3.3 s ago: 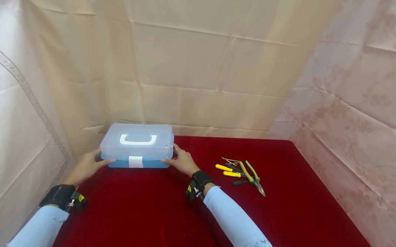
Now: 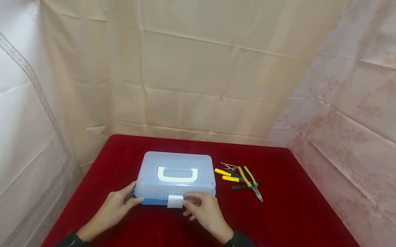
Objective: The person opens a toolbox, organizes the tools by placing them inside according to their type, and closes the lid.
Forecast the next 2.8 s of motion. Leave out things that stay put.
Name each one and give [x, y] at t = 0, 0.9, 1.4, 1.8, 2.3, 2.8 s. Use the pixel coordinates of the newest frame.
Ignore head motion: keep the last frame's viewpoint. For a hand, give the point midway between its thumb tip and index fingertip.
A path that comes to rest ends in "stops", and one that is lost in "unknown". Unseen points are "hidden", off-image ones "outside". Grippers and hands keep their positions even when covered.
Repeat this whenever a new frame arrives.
right hand: [183, 201] [181, 204] [183, 201] [176, 208] [190, 217] [216, 188]

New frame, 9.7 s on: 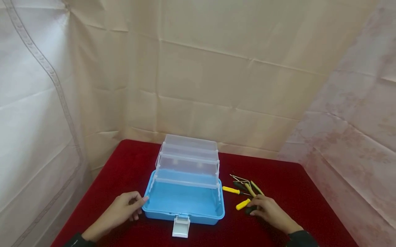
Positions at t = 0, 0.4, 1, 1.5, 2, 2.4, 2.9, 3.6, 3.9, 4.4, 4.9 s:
dark green-handled screwdriver: [252, 209] [255, 213] [258, 218] [263, 216] [267, 207] [259, 199] [255, 196] [252, 188] [250, 183] [246, 178] [243, 175]
left hand: [146, 203] [145, 203] [145, 202] [147, 196] [146, 196] [146, 195] [147, 200] [147, 201] stops
right hand: [249, 211] [247, 214] [258, 219] [264, 219] [262, 206] [256, 199] [251, 193] [248, 187] [247, 184] [245, 180] [242, 178]

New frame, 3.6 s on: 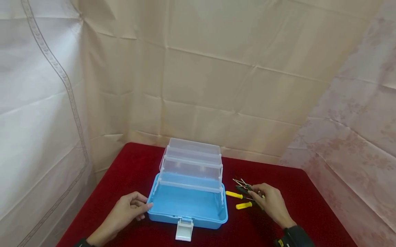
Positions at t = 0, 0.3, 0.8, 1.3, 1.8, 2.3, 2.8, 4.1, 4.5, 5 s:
dark green-handled screwdriver: [255, 192] [253, 188] [249, 182] [246, 179] [245, 177] [243, 175] [240, 173] [234, 165] [232, 163] [232, 164]
right hand: [251, 191] [250, 189] [248, 185] [245, 182] [244, 180] [242, 177] [239, 176] [232, 166] [231, 165] [229, 165]

